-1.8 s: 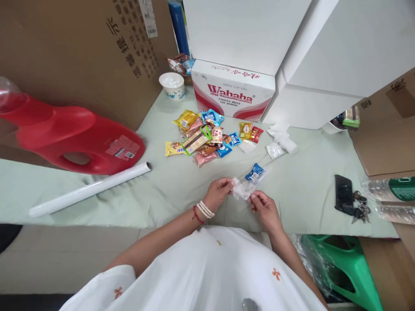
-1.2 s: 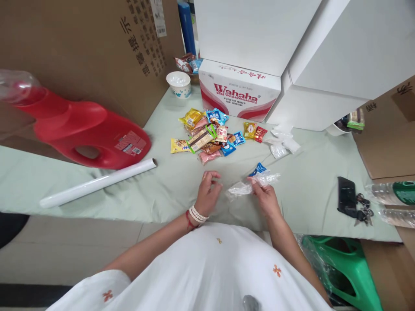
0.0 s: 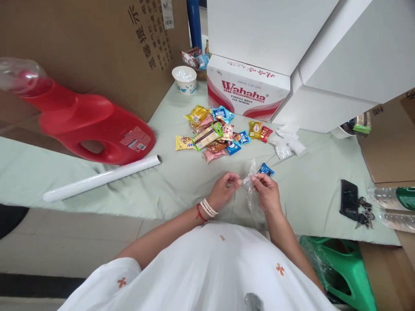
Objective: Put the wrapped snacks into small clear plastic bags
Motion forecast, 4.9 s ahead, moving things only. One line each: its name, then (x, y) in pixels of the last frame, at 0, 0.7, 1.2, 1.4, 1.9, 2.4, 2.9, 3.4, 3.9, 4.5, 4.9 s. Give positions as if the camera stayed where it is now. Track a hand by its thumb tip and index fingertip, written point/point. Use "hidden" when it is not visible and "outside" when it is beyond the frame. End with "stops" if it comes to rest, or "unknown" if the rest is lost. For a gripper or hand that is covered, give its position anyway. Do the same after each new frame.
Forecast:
clear plastic bag: (251, 185) (240, 187) (240, 187) (242, 188) (240, 183) (243, 176) (228, 182) (241, 189) (236, 193) (238, 195) (241, 193)
blue snack packet: (265, 171) (265, 171) (265, 171) (265, 171) (265, 171) (265, 171) (265, 171) (265, 171) (265, 171) (261, 175) (281, 173)
blue snack packet: (233, 148) (233, 148) (233, 148) (233, 148) (233, 148) (233, 148) (233, 148) (233, 148) (232, 146) (260, 180) (276, 173)
left hand: (243, 182)/(239, 182) (238, 180)/(233, 181) (242, 176)/(238, 182) (237, 174)/(233, 180) (240, 175)/(235, 178) (231, 171)/(225, 173) (199, 176)/(196, 174) (216, 188)/(223, 176) (214, 187)/(215, 190) (214, 199)/(219, 183) (219, 196)/(221, 180)
right hand: (252, 176)/(253, 177) (250, 181)/(248, 183) (244, 183)/(240, 180) (253, 180)/(249, 178) (249, 181)/(245, 178) (256, 179)/(253, 179) (266, 180)/(263, 184) (268, 188)/(265, 189) (228, 149)/(234, 141) (274, 181)/(259, 167) (282, 180)/(285, 174)

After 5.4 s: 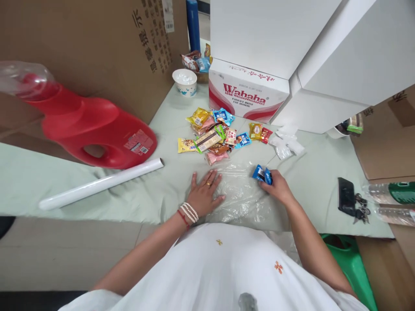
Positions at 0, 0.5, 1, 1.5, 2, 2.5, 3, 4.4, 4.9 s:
clear plastic bag: (243, 196) (243, 198) (242, 195) (242, 182) (238, 179) (231, 183) (245, 181) (279, 171) (307, 135)
blue snack packet: (265, 175) (240, 185) (245, 183) (245, 183) (245, 183) (238, 181) (249, 179) (280, 171) (307, 135)
blue snack packet: (260, 174) (234, 186) (234, 186) (234, 186) (234, 186) (233, 184) (244, 181) (278, 174) (306, 136)
left hand: (223, 195)/(224, 175) (217, 194)/(221, 179) (203, 204)/(221, 192) (214, 188)/(214, 191) (217, 172)/(214, 161) (215, 175)/(217, 174) (236, 182)/(244, 181) (243, 177)/(243, 169) (203, 174)/(197, 172)
right hand: (261, 182)/(264, 176) (243, 196)/(238, 179) (248, 200)/(243, 182) (267, 199)/(263, 201) (248, 169)/(249, 158) (244, 194)/(234, 192) (243, 195)/(233, 191) (286, 175)/(288, 174) (313, 134)/(312, 137)

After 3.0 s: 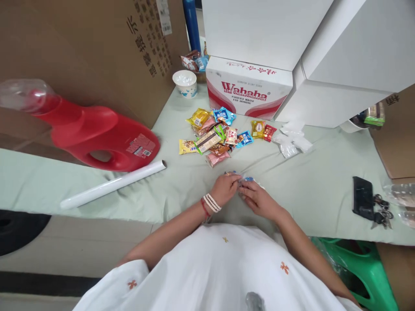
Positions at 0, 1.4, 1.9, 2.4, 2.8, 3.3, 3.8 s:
clear plastic bag: (246, 181) (284, 170) (317, 130) stops
blue snack packet: (248, 181) (285, 170) (317, 130) stops
blue snack packet: (245, 181) (283, 173) (315, 130) hidden hidden hidden hidden
white and blue paper cup: (185, 84) (185, 84) (185, 84) (185, 84) (206, 112) (246, 169) (246, 180)
crumpled wad of clear plastic: (185, 79) (185, 79) (185, 79) (185, 79) (207, 114) (245, 173) (240, 187)
left hand: (237, 183)/(245, 181) (243, 177)/(243, 169) (203, 175)/(199, 173) (190, 118)/(192, 120) unknown
right hand: (244, 196)/(233, 192) (292, 175)/(294, 173) (323, 128)/(323, 132) (332, 145)/(327, 141) unknown

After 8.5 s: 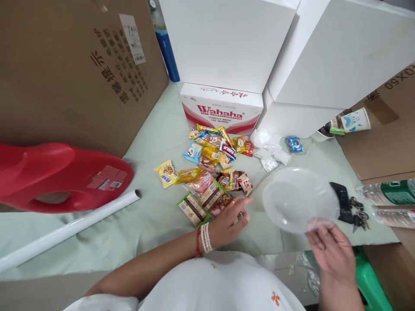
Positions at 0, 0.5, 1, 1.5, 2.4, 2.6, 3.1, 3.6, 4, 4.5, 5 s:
clear plastic bowl: (301, 200) (301, 169) stops
clear plastic bag: (269, 162) (269, 162) (268, 167) (253, 210) (236, 207) (231, 208) (237, 208) (237, 208) (230, 216) (236, 214) (245, 212)
left hand: (249, 219)/(256, 206) (224, 200)/(228, 201) (218, 225)/(222, 228) (248, 209)/(250, 212) (230, 211)/(225, 203) (213, 212)/(211, 209) (225, 208)/(226, 210) (226, 210)/(226, 207) (209, 207)/(207, 207) (231, 224)/(227, 220) (227, 212)/(225, 216)
right hand: (318, 227)/(312, 226) (292, 181)/(292, 175) (265, 169)/(265, 173) (261, 209)/(257, 213) (246, 210)/(248, 212) (250, 210)/(253, 212) (253, 210)/(256, 211) (252, 223)/(254, 214) (247, 208)/(245, 211) (254, 199)/(254, 204) (263, 191)/(264, 197)

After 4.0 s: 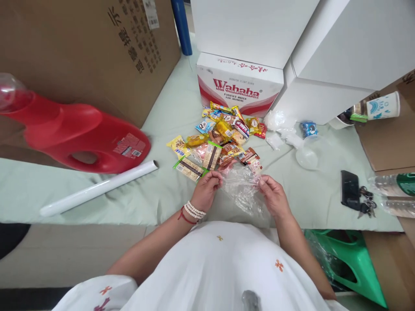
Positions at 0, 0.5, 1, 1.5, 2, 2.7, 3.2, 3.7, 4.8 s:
clear plastic bag: (243, 187) (247, 187) (256, 187) (256, 191) (277, 183) (271, 182) (264, 168) (257, 172) (251, 190)
left hand: (223, 178)/(221, 179) (243, 195)/(238, 192) (240, 184)/(236, 189) (244, 179)/(240, 176) (260, 172)/(253, 155) (258, 168)/(257, 167) (255, 175)/(258, 178) (234, 183)/(239, 186) (229, 174)/(225, 182)
right hand: (260, 181)/(257, 185) (266, 175)/(265, 180) (275, 170)/(275, 176) (272, 175)/(272, 179) (294, 181)/(288, 183) (280, 211)/(270, 204) (269, 173)/(268, 161) (282, 173)/(282, 178) (277, 194)/(274, 195)

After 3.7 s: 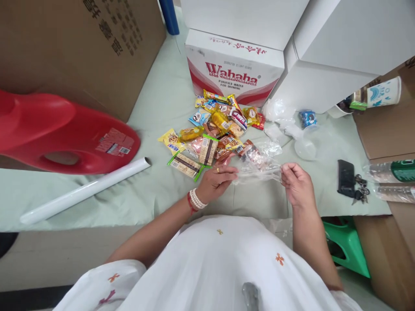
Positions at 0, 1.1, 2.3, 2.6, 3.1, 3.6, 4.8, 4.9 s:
clear plastic bag: (258, 168) (249, 185) (256, 191) (260, 192) (257, 192) (256, 190) (250, 198) (249, 197)
brown snack packet: (246, 149) (246, 149) (246, 149) (246, 149) (259, 144) (222, 138) (252, 182) (252, 182)
brown snack packet: hidden hidden hidden hidden (214, 130) (212, 130) (244, 184) (244, 184)
left hand: (233, 179)/(238, 181) (228, 169)/(224, 177) (232, 189)/(238, 175) (231, 198)/(239, 189) (233, 205)/(239, 190) (233, 204)/(239, 191) (219, 215)/(229, 213) (223, 209)/(227, 209)
right hand: (283, 167)/(282, 171) (277, 187)/(274, 188) (287, 170)/(282, 170) (288, 162)/(283, 158) (259, 147)/(263, 147) (229, 148)/(217, 138) (270, 219)/(263, 211) (269, 216)/(264, 216)

